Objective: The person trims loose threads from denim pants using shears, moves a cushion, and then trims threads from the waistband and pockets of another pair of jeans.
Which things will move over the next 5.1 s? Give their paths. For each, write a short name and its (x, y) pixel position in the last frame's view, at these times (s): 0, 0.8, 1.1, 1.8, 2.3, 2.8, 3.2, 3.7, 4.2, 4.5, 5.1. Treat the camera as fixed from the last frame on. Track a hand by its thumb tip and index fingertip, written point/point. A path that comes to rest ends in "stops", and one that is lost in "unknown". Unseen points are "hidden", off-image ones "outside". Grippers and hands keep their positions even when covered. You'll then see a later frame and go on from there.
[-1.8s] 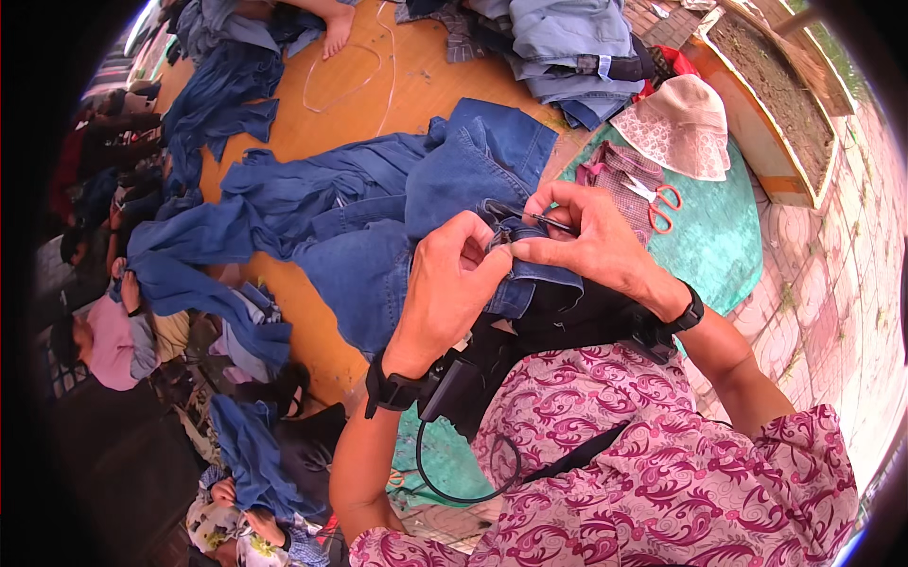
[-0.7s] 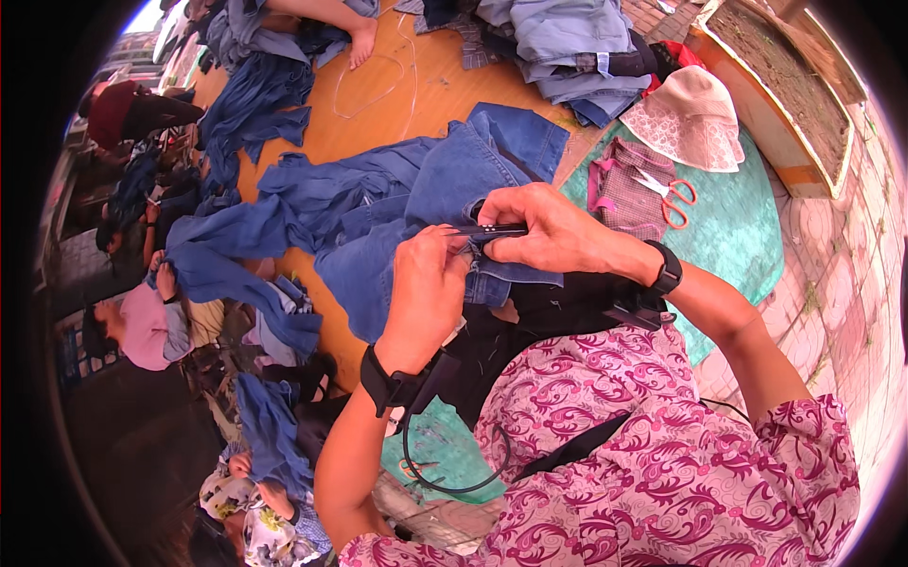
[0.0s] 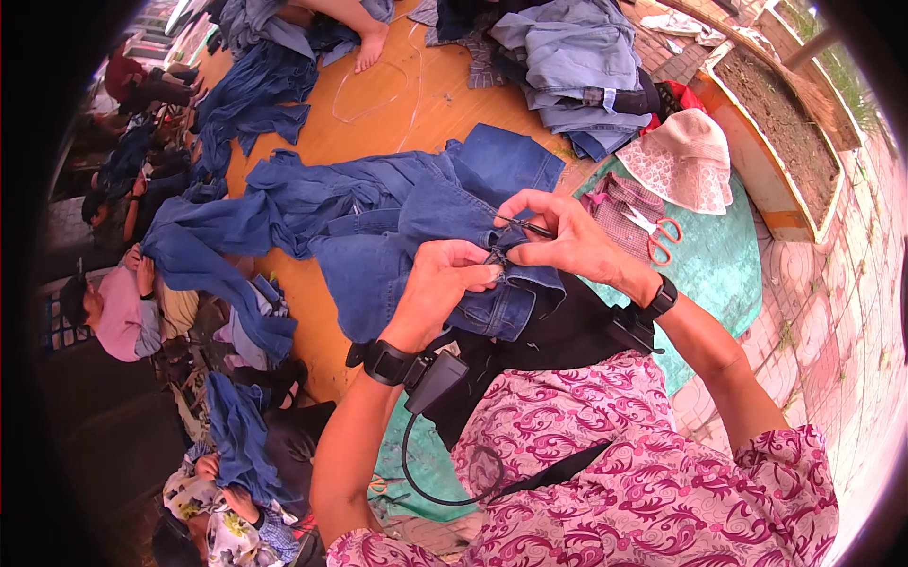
blue denim jeans: (426, 230) (425, 231) (407, 233) (416, 256) (410, 237) (414, 228) (409, 247) (414, 261) stops
small black thread snips: (528, 227) (547, 233) (556, 235) (560, 239) (527, 217) (514, 252) (512, 246) (532, 236) (573, 179) (556, 224) (588, 213)
left hand: (493, 267)/(498, 263) (487, 269)/(490, 270) (520, 266)/(509, 259) (509, 258)/(499, 236) (473, 256)/(475, 260) (483, 252)/(490, 254) (493, 254)/(504, 249) (496, 264)/(507, 258) (493, 260)/(504, 260) (496, 262)/(506, 262) (514, 285)/(504, 278)
right hand: (508, 250)/(500, 225) (530, 261)/(559, 288) (522, 247)/(533, 214) (531, 258)/(545, 235) (507, 257)/(519, 244) (513, 263)/(508, 252) (519, 256)/(513, 242) (529, 258)/(532, 255) (556, 210)/(568, 216) (521, 255)/(540, 259) (581, 228)/(582, 256)

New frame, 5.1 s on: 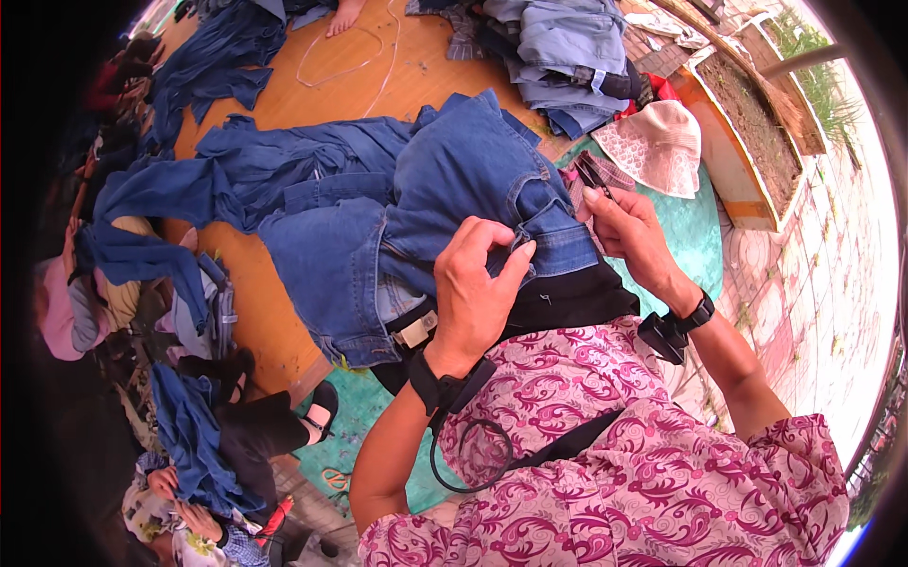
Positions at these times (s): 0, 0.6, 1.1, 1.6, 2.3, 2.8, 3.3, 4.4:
blue denim jeans: (404, 213) (404, 224) (387, 227) (381, 231) (417, 207) (408, 215) (397, 219) (351, 280)
small black thread snips: (593, 179) (576, 214) (560, 233) (518, 272) (501, 333) (560, 258) (587, 224) (587, 224)
orange-handled scissors: (629, 216) (629, 216) (629, 216) (629, 216) (629, 216) (629, 216) (623, 212) outside
left hand: (520, 246)/(509, 239) (510, 293)/(533, 308) (460, 289)/(468, 275) (475, 292)/(483, 283) (472, 273)/(482, 272) (440, 288)/(446, 285) (436, 281)/(442, 282) (378, 310)/(372, 302)
right hand: (591, 191)/(586, 221) (556, 237)/(560, 214) (530, 258)/(539, 247) (499, 296)/(486, 271) (543, 320)/(505, 287) (595, 220)/(602, 223) (618, 221)/(624, 221) (439, 306)/(466, 243)

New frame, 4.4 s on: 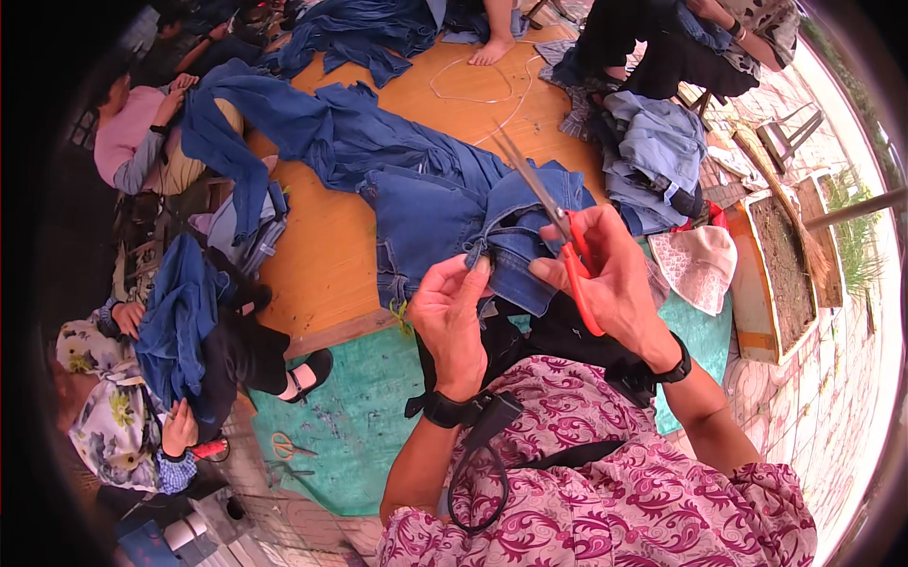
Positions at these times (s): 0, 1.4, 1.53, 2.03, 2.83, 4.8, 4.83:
blue denim jeans: (475, 227) (540, 199) (548, 197) (567, 198) (549, 196) (521, 214) (521, 213)
orange-handled scissors: (560, 227) (668, 264) (669, 257) (672, 264) (707, 232) (651, 229) (653, 227)
left hand: (479, 262)/(473, 257) (616, 238)/(606, 227) (616, 241)/(607, 231) (620, 248)/(611, 239) (612, 248)/(602, 238) (556, 262)/(565, 243) (557, 260)/(569, 240)
right hand: (541, 270)/(572, 239) (628, 302)/(644, 292) (624, 302)/(642, 289) (620, 308)/(641, 296) (640, 263)/(657, 267) (592, 279)/(615, 267) (595, 277)/(616, 264)

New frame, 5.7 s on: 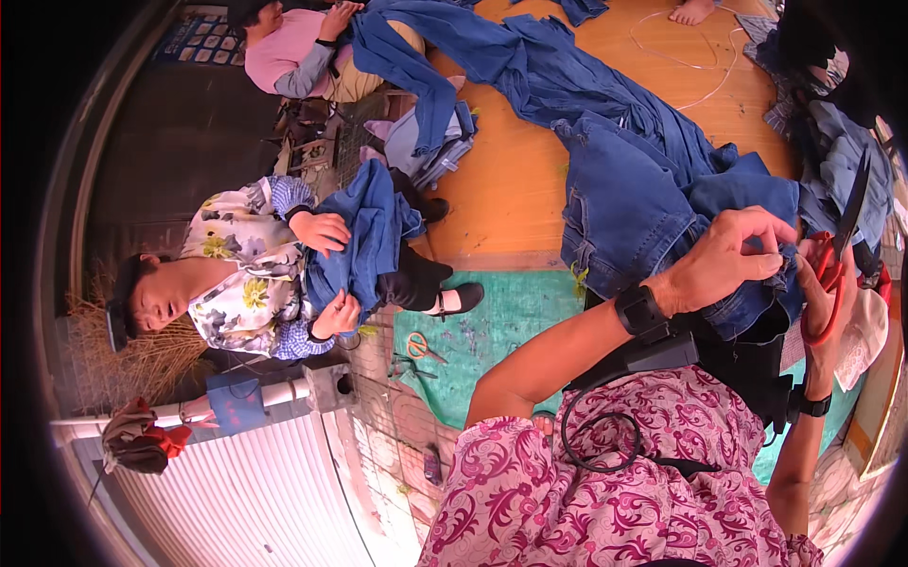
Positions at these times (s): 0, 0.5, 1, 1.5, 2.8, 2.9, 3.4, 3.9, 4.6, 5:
blue denim jeans: (674, 220) (644, 208) (634, 217) (628, 220) (684, 213) (687, 215) (684, 215) (692, 215) (694, 223) (695, 215)
orange-handled scissors: (834, 258) (788, 243) (775, 257) (767, 262) (769, 270) (761, 267) (783, 221) (804, 261) (785, 315) (777, 313)
left hand: (779, 269)/(769, 269) (740, 254)/(730, 258) (735, 255)/(723, 260) (721, 256)/(711, 261) (735, 279)/(730, 278) (736, 277)/(732, 277) (748, 265)/(745, 261) (754, 257)/(757, 253) (765, 268)/(764, 266) (761, 271)/(759, 269)
right hand: (799, 256)/(816, 236) (768, 240)/(775, 228) (757, 236)/(770, 232) (748, 238)/(763, 232) (745, 289)/(775, 277) (749, 282)/(778, 273) (768, 259)/(777, 243) (778, 280)/(797, 276) (778, 330)/(800, 322) (772, 334)/(790, 326)

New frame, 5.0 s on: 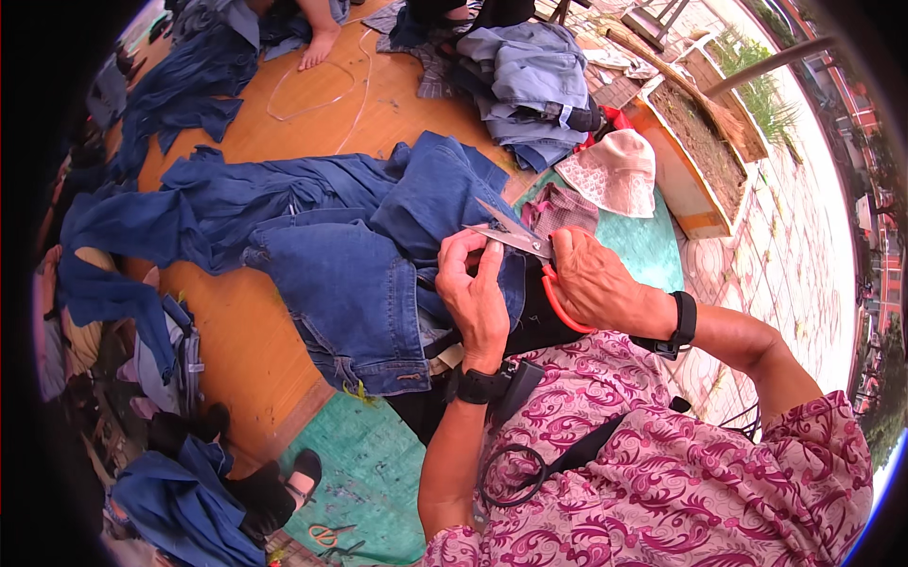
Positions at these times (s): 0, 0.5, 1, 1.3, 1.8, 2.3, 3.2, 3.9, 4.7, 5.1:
blue denim jeans: (390, 255) (390, 257) (394, 259) (400, 255) (373, 287) (390, 271) (401, 259) (406, 261) (416, 260) (416, 247)
orange-handled scissors: (542, 252) (537, 253) (535, 255) (544, 252) (585, 198) (565, 219) (551, 173) (527, 200) (509, 211) (516, 202)
left hand: (493, 241)/(490, 239) (490, 240)/(484, 232) (491, 241)/(485, 233) (493, 242)/(488, 232) (493, 231)/(488, 235) (490, 243)/(489, 240) (498, 240)/(495, 236) (515, 264)/(495, 271) (469, 281)/(461, 272) (465, 284)/(451, 262)
right hand: (554, 271)/(564, 249) (540, 270)/(559, 255) (541, 269)/(561, 257) (548, 267)/(567, 252) (567, 212)/(570, 214) (560, 242)/(570, 233) (541, 202)/(556, 182) (523, 234)/(529, 213) (508, 246)/(510, 220) (510, 241)/(516, 215)

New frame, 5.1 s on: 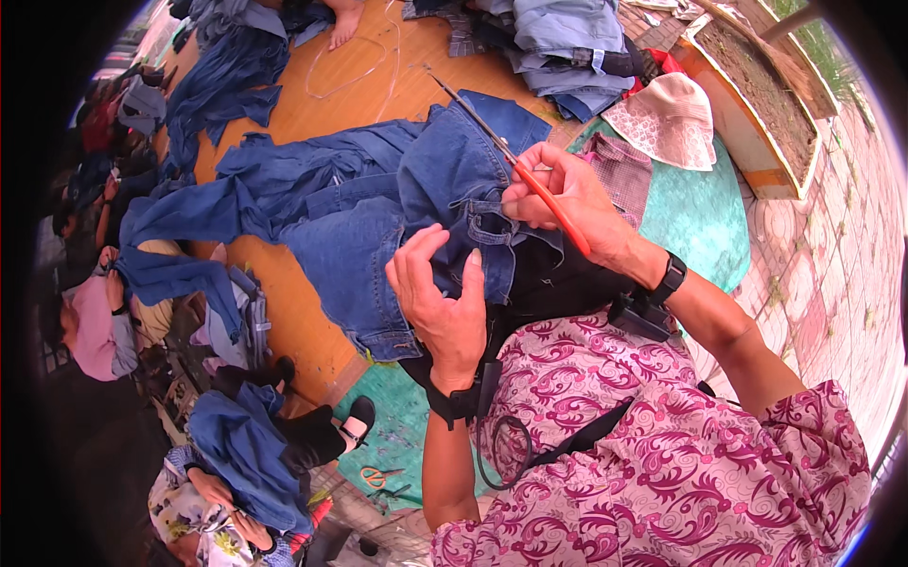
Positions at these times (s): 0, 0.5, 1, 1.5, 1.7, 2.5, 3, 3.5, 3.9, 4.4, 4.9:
blue denim jeans: (411, 220) (390, 240) (387, 244) (387, 242) (384, 237) (405, 228) (408, 225) stops
orange-handled scissors: (515, 164) (521, 236) (506, 188) (525, 128) (522, 121) (530, 163) (565, 181) (570, 168) (556, 175) (554, 180) (564, 184)
left hand: (468, 252)/(449, 232) (483, 218)/(469, 199) (481, 197)/(469, 185) (486, 188)/(475, 173) (480, 199)/(475, 190) (513, 226)/(511, 219) (530, 221)/(532, 216) stops
right hand: (508, 207)/(518, 177) (515, 248)/(527, 197) (516, 203)/(524, 160) (519, 154)/(538, 127) (508, 150)/(530, 122) (531, 195)/(535, 165) (557, 213)/(571, 178) (556, 196)/(573, 174) (549, 201)/(565, 178) (550, 207)/(567, 187) (554, 211)/(567, 185)

